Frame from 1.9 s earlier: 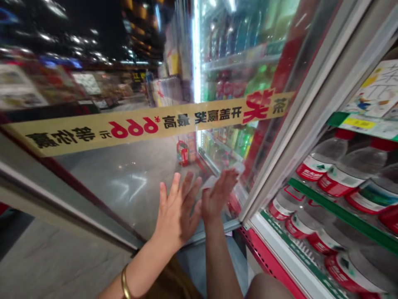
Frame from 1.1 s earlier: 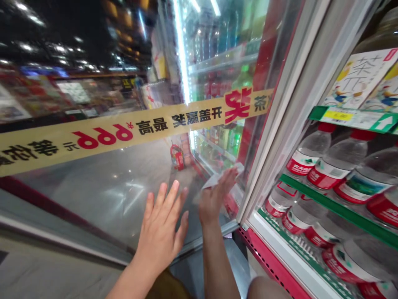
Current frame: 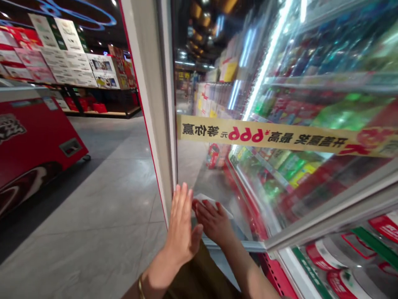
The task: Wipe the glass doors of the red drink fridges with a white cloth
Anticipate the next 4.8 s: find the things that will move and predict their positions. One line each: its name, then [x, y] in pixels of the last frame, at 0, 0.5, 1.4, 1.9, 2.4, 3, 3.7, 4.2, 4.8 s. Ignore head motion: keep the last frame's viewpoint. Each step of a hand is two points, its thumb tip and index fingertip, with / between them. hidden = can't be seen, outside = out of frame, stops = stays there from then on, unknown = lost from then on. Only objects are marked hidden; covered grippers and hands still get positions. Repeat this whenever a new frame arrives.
white cloth: [211, 207] [236, 199] [315, 158] [321, 149] [378, 121] [325, 118] outside [335, 124] [312, 125]
left hand: [199, 225]/[190, 193] [206, 204]/[206, 189] [242, 159]/[262, 130] [255, 154]/[284, 118] [244, 154]/[264, 116] [260, 148]/[301, 106] [259, 166]/[285, 136] [217, 165]/[224, 130] [205, 188]/[190, 158]
right hand: [201, 212]/[191, 202] [227, 199]/[223, 188] [265, 166]/[278, 145] [280, 158]/[317, 132] [299, 136]/[384, 96] [282, 144]/[342, 108] [331, 153]/outside [282, 147]/[324, 112] [257, 149]/[303, 120]

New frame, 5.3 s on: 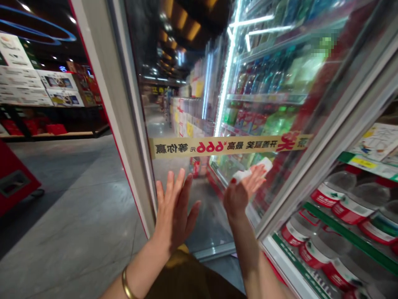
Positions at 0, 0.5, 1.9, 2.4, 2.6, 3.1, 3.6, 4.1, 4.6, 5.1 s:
white cloth: [252, 172] [259, 172] [243, 215] [251, 223] [244, 213] [222, 196] [198, 194] [212, 172] [197, 191] [177, 177]
left hand: [190, 200]/[188, 178] [202, 199]/[208, 179] [238, 203]/[250, 189] [234, 211]/[245, 198] [233, 215]/[244, 201] [208, 217]/[217, 201] [184, 220]/[181, 203] [200, 198]/[196, 178] [173, 207]/[169, 190] [176, 205]/[154, 187]
right hand: [222, 187]/[231, 167] [236, 187]/[246, 171] [236, 214]/[253, 208] [234, 211]/[245, 205] [235, 213]/[243, 203] [214, 208]/[224, 196] [200, 208]/[196, 196] [208, 190]/[202, 176] [194, 205]/[179, 196] [183, 189]/[162, 179]

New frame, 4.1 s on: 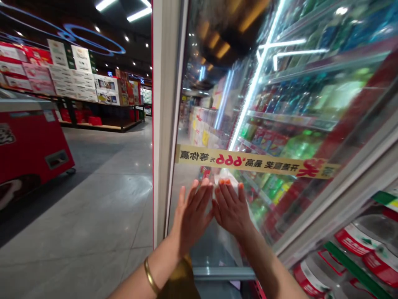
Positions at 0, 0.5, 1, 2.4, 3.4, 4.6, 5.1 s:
white cloth: [226, 184] [209, 198] [194, 181] [293, 113] [340, 57] outside outside
left hand: [211, 206]/[211, 186] [185, 208]/[187, 191] [189, 207]/[175, 186] [223, 157]/[222, 127] [268, 75]/[285, 12] outside unknown
right hand: [220, 201]/[217, 185] [204, 212]/[192, 199] [198, 193]/[181, 180] [276, 134]/[306, 103] [315, 80]/[335, 32] outside unknown

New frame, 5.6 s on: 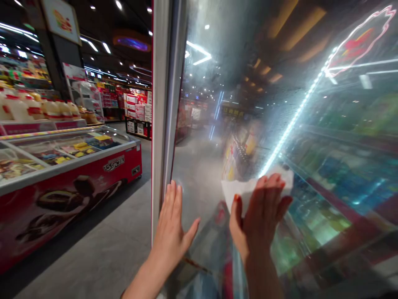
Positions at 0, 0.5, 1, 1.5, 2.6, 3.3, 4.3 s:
white cloth: [258, 190] [252, 193] [259, 187] [196, 175] [232, 172] [203, 159] [273, 149]
left hand: [194, 213]/[179, 186] [180, 215]/[174, 188] [180, 214]/[172, 188] [208, 207]/[198, 168] [249, 198]/[252, 166] [234, 181]/[230, 149] [292, 191]/[324, 159]
right hand: [231, 196]/[253, 180] [230, 202]/[240, 180] [230, 195]/[242, 170] [214, 209]/[224, 174] [285, 196]/[315, 175] [304, 211]/[346, 202] [327, 229]/outside

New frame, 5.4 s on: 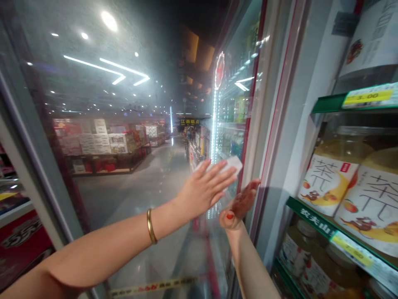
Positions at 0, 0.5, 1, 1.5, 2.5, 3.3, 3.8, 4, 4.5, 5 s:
white cloth: [221, 172] [223, 195] [203, 220] [165, 212] [80, 177] [119, 192] [132, 199] [132, 154] [166, 160] [179, 170]
left hand: [219, 192]/[233, 176] [219, 213]/[234, 200] [201, 233]/[215, 223] [177, 220]/[183, 202] [109, 175]/[77, 155] [147, 187]/[134, 167] [158, 198]/[152, 178] [159, 164]/[144, 138] [184, 173]/[182, 149] [191, 182]/[197, 161]

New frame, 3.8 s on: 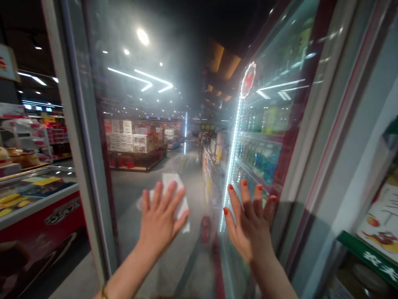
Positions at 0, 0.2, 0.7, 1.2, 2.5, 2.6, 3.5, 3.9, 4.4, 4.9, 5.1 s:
white cloth: [165, 203] [171, 158] [201, 168] [213, 179] [239, 146] [257, 179] [144, 166] [125, 190] [124, 175] [137, 172] [197, 196]
left hand: [187, 204]/[186, 185] [192, 171]/[185, 145] [216, 183]/[221, 159] [222, 193]/[236, 173] [248, 178]/[266, 154] [255, 206]/[273, 186] [169, 173]/[152, 148] [151, 192]/[121, 175] [154, 176]/[114, 157] [165, 174]/[135, 151] [210, 205]/[209, 179]
right hand: [229, 206]/[228, 185] [228, 195]/[232, 175] [228, 188]/[245, 167] [231, 189]/[239, 166] [258, 214]/[285, 191] [260, 214]/[283, 192] [231, 197]/[240, 178] [231, 197]/[236, 178] [231, 194]/[238, 175] stops

